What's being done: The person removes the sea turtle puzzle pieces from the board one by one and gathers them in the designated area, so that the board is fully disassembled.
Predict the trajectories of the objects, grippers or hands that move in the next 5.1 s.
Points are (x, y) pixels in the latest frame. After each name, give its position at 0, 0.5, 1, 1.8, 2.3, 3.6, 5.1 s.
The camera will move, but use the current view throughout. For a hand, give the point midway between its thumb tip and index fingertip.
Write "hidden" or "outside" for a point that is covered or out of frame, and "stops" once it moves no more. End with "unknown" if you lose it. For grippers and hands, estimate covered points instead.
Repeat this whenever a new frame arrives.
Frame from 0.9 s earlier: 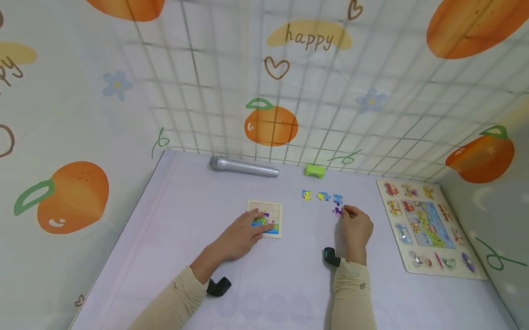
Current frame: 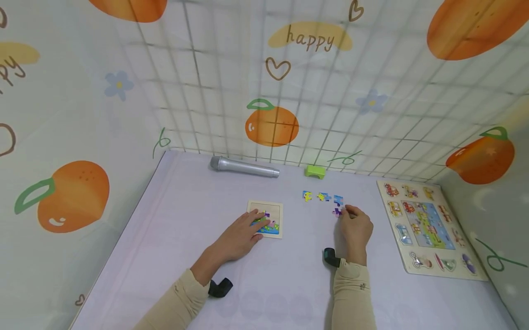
right hand: (343, 208) (342, 203) (317, 200) (272, 208) (266, 211) stops

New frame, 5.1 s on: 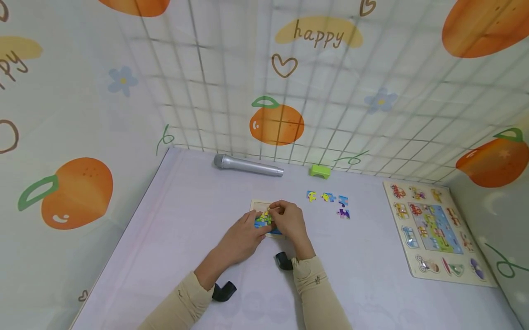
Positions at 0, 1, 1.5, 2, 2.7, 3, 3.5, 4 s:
green, yellow and purple jigsaw piece: (269, 215) (284, 215) (296, 214) (314, 214) (325, 214) stops
right hand: (268, 209) (284, 208) (296, 208) (313, 208) (326, 208) (328, 206) stops

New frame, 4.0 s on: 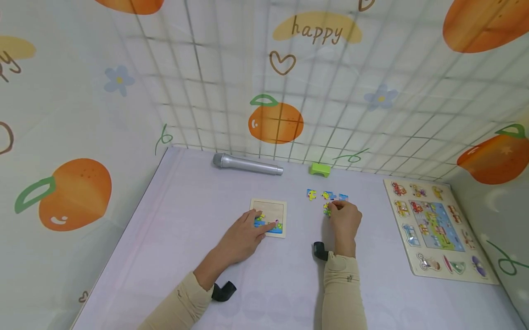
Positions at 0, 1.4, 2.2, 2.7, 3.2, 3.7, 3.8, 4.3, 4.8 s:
right hand: (329, 203) (329, 204) (327, 201) (313, 199) (291, 201) (264, 208) (262, 209) (259, 214) (259, 215)

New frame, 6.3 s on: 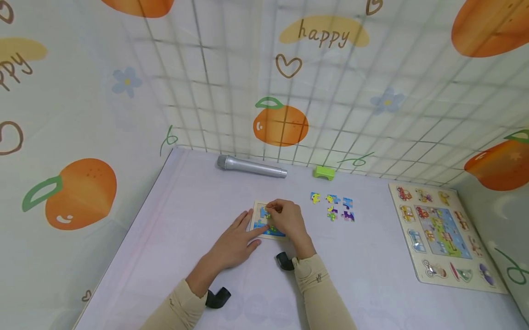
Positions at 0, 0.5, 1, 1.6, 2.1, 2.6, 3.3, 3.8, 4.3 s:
blue and yellow jigsaw piece: (265, 214) (280, 214) (291, 215) (308, 214) (313, 212) stops
right hand: (265, 208) (279, 209) (291, 210) (308, 209) (314, 209) (315, 208) (315, 209) (315, 209) (309, 209)

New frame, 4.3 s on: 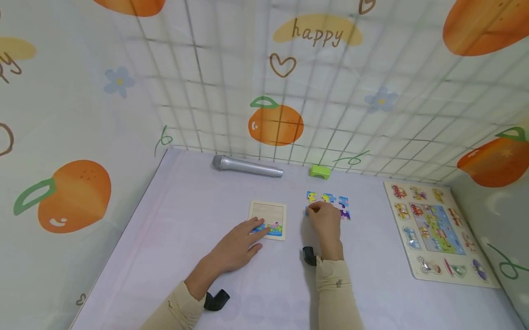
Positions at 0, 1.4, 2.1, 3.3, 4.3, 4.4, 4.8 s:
blue, green and pink corner jigsaw piece: (278, 230) (277, 231) (278, 229) (298, 231) (340, 233) (342, 233) (345, 232)
right hand: (305, 209) (273, 225) (274, 225) (294, 226) (334, 227) (337, 227) (344, 226)

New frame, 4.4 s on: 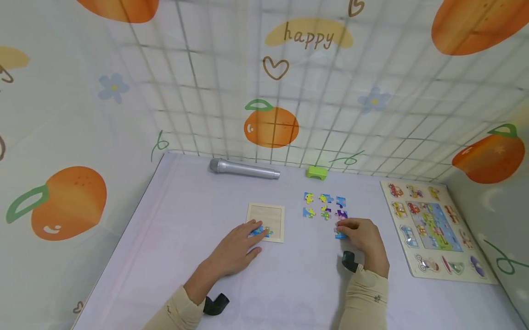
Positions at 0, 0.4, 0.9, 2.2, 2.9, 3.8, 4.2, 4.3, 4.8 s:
right hand: (334, 227) (342, 226) (346, 226) (346, 225) (337, 217) (288, 220) (270, 228) (268, 229) (265, 232)

